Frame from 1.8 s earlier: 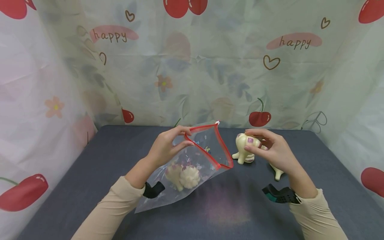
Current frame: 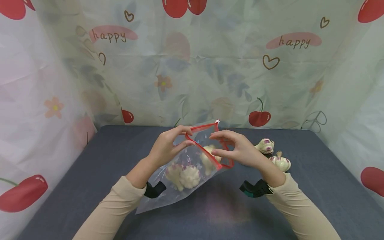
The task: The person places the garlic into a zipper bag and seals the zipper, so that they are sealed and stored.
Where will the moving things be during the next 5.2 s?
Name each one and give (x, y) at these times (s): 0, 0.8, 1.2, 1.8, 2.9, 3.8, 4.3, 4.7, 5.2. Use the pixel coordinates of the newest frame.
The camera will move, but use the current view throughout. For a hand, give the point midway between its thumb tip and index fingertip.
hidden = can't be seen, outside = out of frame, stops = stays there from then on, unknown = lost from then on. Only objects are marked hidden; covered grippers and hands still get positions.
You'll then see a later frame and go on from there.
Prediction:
white garlic bulb with purple marks: (210, 157) (205, 166) (205, 166) (204, 166) hidden (202, 168) stops
right hand: (212, 145) (223, 145) (234, 144) (245, 141) (246, 144) stops

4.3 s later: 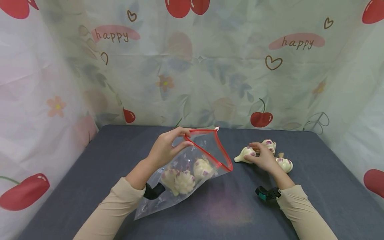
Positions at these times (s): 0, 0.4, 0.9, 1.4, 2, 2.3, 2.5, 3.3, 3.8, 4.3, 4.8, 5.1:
white garlic bulb with purple marks: (203, 169) (203, 168) (203, 168) (203, 168) (203, 167) (201, 167) (200, 168) (189, 173) stops
white garlic bulb with purple marks: (247, 155) (248, 155) (249, 153) (249, 151) (250, 150) (250, 149) (251, 148) (251, 143) (251, 140) (250, 138) (245, 138) (241, 139)
right hand: (245, 149) (246, 148) (247, 146) (247, 144) (249, 143) (249, 142) (250, 141) (251, 137) (251, 134) (251, 132) (246, 134) (243, 135)

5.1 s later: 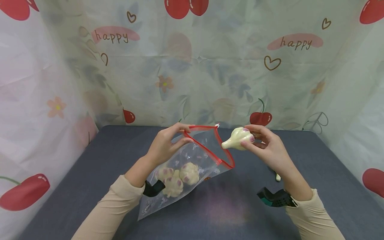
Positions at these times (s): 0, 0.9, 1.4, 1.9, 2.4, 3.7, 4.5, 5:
white garlic bulb with purple marks: (190, 173) (190, 174) (189, 174) (189, 174) (189, 174) (184, 180) stops
white garlic bulb with purple marks: (240, 139) (227, 141) (220, 143) (215, 143) (211, 140) (197, 166) stops
right hand: (242, 135) (228, 138) (221, 139) (217, 139) (211, 137) (233, 143) (260, 140) (272, 142)

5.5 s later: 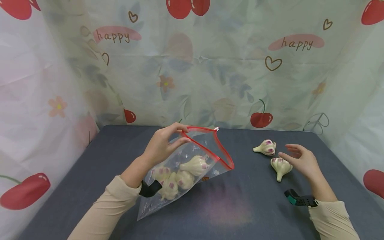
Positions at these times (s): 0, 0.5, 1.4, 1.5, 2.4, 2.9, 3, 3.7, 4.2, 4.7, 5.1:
white garlic bulb with purple marks: (281, 166) (281, 166) (281, 166) (281, 165) (279, 154) (273, 148) (272, 147) (260, 142) (248, 140) (240, 140) (235, 141)
right hand: (279, 147) (278, 154) (276, 157) (277, 157) (274, 145) (271, 140) (269, 139) (257, 136) (248, 135) (240, 136) (234, 137)

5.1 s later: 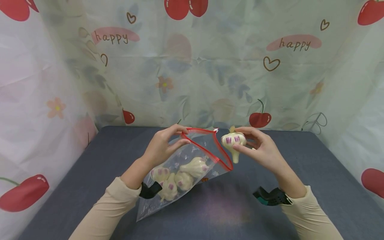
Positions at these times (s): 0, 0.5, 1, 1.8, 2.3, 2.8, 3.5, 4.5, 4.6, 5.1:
white garlic bulb with purple marks: (234, 142) (226, 144) (219, 144) (212, 159) (212, 160) (213, 161) (213, 163) stops
right hand: (233, 138) (225, 140) (219, 140) (214, 141) (221, 142) (245, 136) (264, 135) (264, 142) stops

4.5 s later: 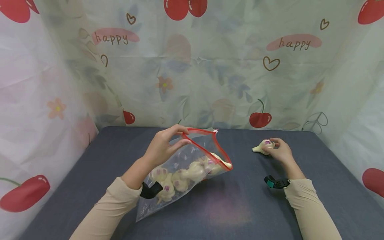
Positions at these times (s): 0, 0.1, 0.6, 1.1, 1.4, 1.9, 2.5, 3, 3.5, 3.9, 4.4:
white garlic bulb with purple marks: (265, 147) (265, 147) (265, 147) (265, 147) (264, 145) (262, 142) (254, 138) (249, 139) (246, 142) (240, 146) (232, 154)
right hand: (264, 142) (264, 142) (264, 143) (265, 143) (265, 141) (262, 138) (255, 135) (250, 135) (246, 138) (240, 143) (231, 151)

